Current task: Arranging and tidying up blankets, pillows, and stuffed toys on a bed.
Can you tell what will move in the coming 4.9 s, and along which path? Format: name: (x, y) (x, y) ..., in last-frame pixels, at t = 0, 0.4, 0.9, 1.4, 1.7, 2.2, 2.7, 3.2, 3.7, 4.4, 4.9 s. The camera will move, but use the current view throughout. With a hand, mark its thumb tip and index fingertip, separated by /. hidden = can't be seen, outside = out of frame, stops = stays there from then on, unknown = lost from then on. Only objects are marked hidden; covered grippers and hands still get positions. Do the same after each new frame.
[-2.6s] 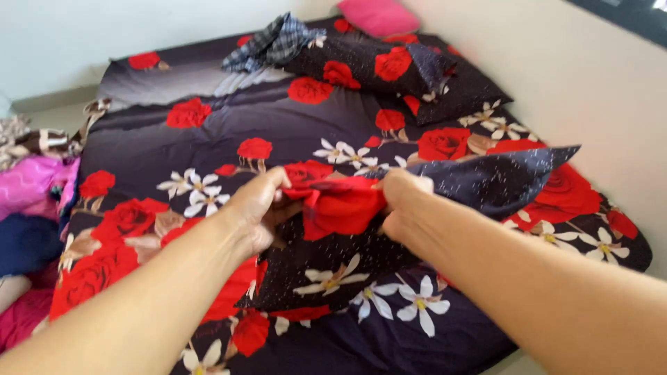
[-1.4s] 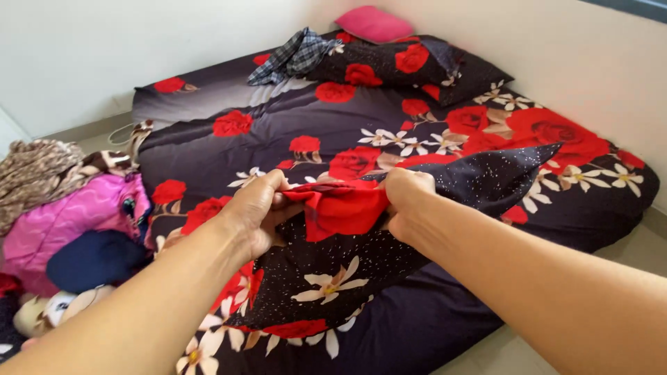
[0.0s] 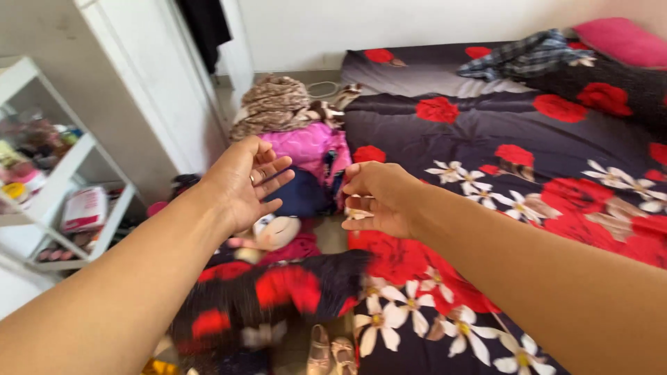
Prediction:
left hand: (271, 150)/(269, 156) (476, 166)/(453, 176) outside outside outside outside outside outside outside outside outside
right hand: (347, 189)/(348, 176) (539, 205)/(527, 196) outside outside outside outside outside outside outside outside outside

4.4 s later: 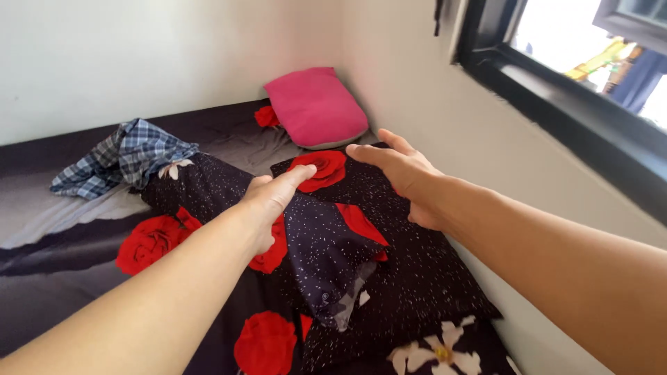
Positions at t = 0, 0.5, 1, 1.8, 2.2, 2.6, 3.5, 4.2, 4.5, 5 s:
dark speckled rose-print bolster: (250, 203) (250, 203) (250, 203) (269, 223) (243, 204) (208, 192) (170, 184) outside outside outside
left hand: (315, 169)/(263, 182) (308, 176)/(283, 197) (305, 207)/(283, 226) (298, 241)/(280, 265) (250, 203)/(255, 207) (201, 190)/(204, 195) (133, 186)/(137, 186) outside outside outside
right hand: (347, 147)/(383, 133) (343, 161)/(364, 147) (331, 199)/(355, 188) (325, 255)/(331, 261) (286, 184)/(304, 203) (227, 166)/(223, 195) (194, 185)/(195, 188) outside outside outside

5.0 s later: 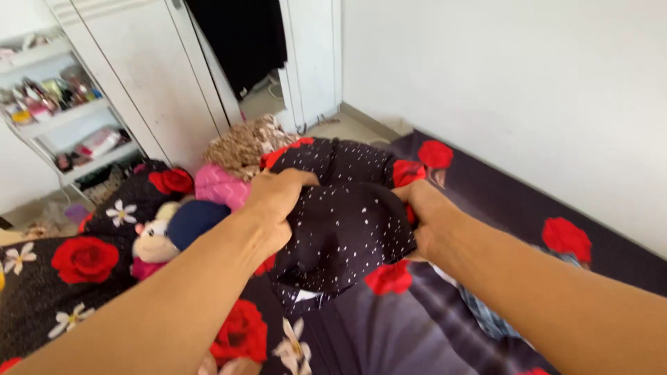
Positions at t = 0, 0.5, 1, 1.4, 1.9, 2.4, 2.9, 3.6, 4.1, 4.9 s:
dark speckled rose-print bolster: (339, 190) (213, 123) (103, 93) (74, 160) (74, 160) hidden hidden hidden hidden hidden
left hand: (318, 182)/(316, 181) (193, 115)/(189, 114) (86, 84)/(85, 88) (122, 130)/(117, 135) (179, 112)/(184, 127) (281, 114)/(274, 123) (429, 148)/(404, 154) (604, 191)/(546, 180) (616, 229)/(572, 215) (585, 310)/(558, 291)
right hand: (380, 198)/(368, 196) (259, 131)/(253, 131) (161, 101)/(150, 101) (168, 126)/(176, 129) (172, 95)/(208, 107) (273, 97)/(311, 118) (438, 135)/(477, 165) (647, 188)/outside outside (626, 321)/(624, 343)

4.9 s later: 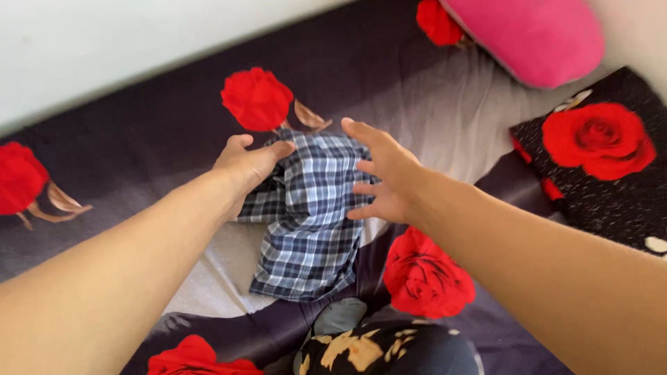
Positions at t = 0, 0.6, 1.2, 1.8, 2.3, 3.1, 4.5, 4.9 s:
blue plaid garment: (307, 214) (273, 194) (306, 183) (277, 166) hidden hidden hidden hidden
left hand: (294, 147)/(244, 140) (292, 182)/(257, 166) (287, 141)/(290, 144) (219, 4)/(254, 41) unknown
right hand: (346, 124)/(364, 135) (314, 143)/(328, 150) (342, 120)/(342, 136) (316, 108)/outside unknown

